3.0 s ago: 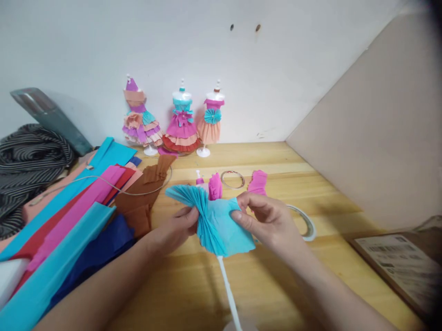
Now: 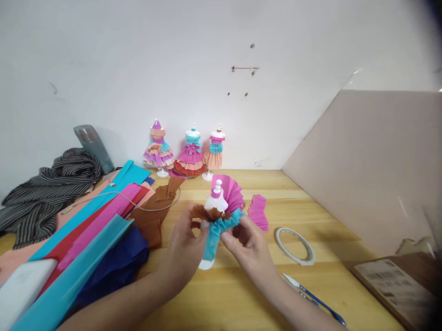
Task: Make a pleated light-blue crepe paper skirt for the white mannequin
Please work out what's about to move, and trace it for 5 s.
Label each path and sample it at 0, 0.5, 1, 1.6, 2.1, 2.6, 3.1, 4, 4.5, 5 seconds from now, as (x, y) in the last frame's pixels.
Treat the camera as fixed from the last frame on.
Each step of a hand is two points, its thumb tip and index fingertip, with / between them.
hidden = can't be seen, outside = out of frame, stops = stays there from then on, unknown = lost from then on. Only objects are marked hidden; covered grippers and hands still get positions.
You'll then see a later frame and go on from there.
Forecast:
white mannequin with pink and brown paper bodice: (214, 213) (213, 245) (218, 251) (221, 251) (221, 254) (223, 253) (223, 250) (220, 252) (216, 257) (217, 223)
pleated light-blue crepe paper: (220, 230) (213, 217) (216, 222) (214, 221) (217, 229) (216, 222) (216, 220) (215, 223) (212, 230) (213, 242)
right hand: (221, 230)/(225, 233) (218, 233)/(220, 228) (228, 226)/(227, 234) (225, 229)/(224, 233) (215, 242)/(220, 232) (219, 234)/(219, 227) (220, 227)/(219, 222) (220, 231)/(218, 218) (213, 236)/(214, 231) (219, 243)/(220, 233)

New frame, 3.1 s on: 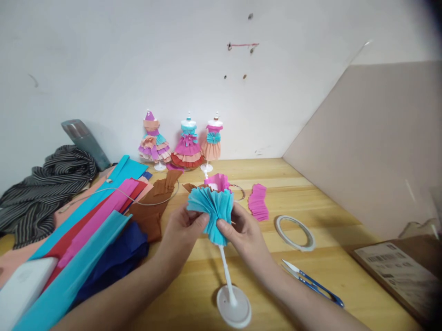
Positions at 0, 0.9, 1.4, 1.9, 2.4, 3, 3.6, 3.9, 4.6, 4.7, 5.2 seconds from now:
white mannequin with pink and brown paper bodice: (220, 243) (217, 245) (213, 250) (213, 216) (218, 219) (223, 213) (221, 212) (221, 206) (212, 199) (212, 199) (203, 196)
pleated light-blue crepe paper: (213, 212) (211, 216) (209, 224) (210, 236) (212, 244) (218, 233) (213, 232) (214, 219) (207, 215) (207, 215) (198, 208)
left hand: (216, 214)/(214, 211) (211, 208)/(214, 206) (203, 215)/(205, 214) (205, 223)/(201, 216) (199, 232)/(204, 227) (217, 224)/(205, 222) (207, 216)/(219, 220) (211, 221)/(227, 211) (220, 223)/(213, 199) (220, 223)/(212, 199) (215, 214)/(207, 203)
right hand: (217, 220)/(216, 214) (217, 224)/(215, 210) (210, 229)/(211, 223) (216, 235)/(218, 226) (216, 235)/(221, 221) (218, 227)/(223, 213) (217, 230)/(221, 218) (217, 221)/(221, 207) (210, 219)/(214, 209) (210, 220)/(213, 211) (207, 219)/(207, 207)

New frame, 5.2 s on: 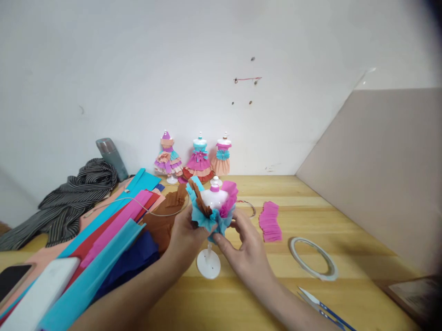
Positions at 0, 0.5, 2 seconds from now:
pleated light-blue crepe paper: (209, 219) (210, 224) (220, 228)
left hand: (224, 225)/(216, 215) (218, 222)/(216, 214) (224, 227)/(214, 223)
right hand: (217, 230)/(217, 219) (233, 218)/(236, 192) (228, 229)/(233, 234)

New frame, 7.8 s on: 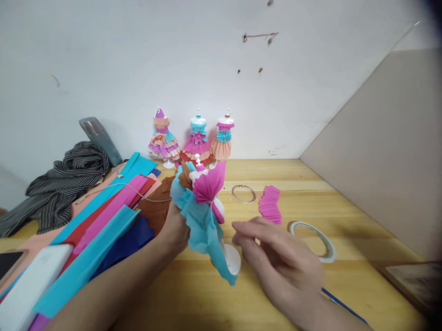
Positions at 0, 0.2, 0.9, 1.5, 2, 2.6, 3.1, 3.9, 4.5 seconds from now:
white mannequin with pink and brown paper bodice: hidden hidden (212, 199) (207, 194) (203, 189) (197, 189) (213, 191) (215, 189) (236, 214)
pleated light-blue crepe paper: hidden hidden (207, 227) (206, 222) (208, 221) (213, 214) (212, 204) (214, 209) (226, 250)
right hand: (245, 237)/(230, 231) (233, 226)/(219, 219) (231, 229)/(216, 230) (235, 234)/(217, 229) (239, 224)/(225, 225) (237, 272)/(220, 273) (224, 242)/(188, 224) (224, 260)/(186, 247) (298, 222)/(268, 178)

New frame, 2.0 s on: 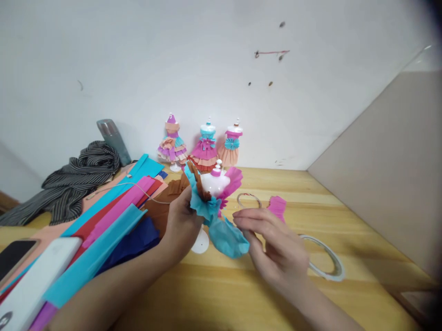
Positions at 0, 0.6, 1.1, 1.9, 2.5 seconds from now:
white mannequin with pink and brown paper bodice: (213, 193) (207, 192) (223, 196) (224, 193) (244, 220)
pleated light-blue crepe paper: (217, 223) (221, 218) (221, 207) (223, 213) (234, 254)
left hand: (210, 209)/(211, 204) (210, 203)/(210, 196) (206, 213)/(207, 222) (213, 214)/(212, 216) (229, 237)/(233, 228)
right hand: (248, 229)/(234, 228) (246, 274)/(230, 272) (232, 245)/(200, 224) (232, 262)/(199, 245) (308, 229)/(279, 186)

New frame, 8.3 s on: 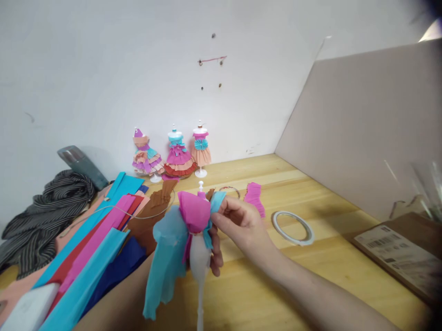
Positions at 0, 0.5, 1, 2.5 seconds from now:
white mannequin with pink and brown paper bodice: hidden hidden (205, 224) (201, 214)
pleated light-blue crepe paper: (169, 248) (183, 247) (204, 258) (204, 247)
right hand: (208, 214)/(218, 225) (208, 217)/(218, 222) (218, 225)/(213, 219) (211, 228)/(198, 206)

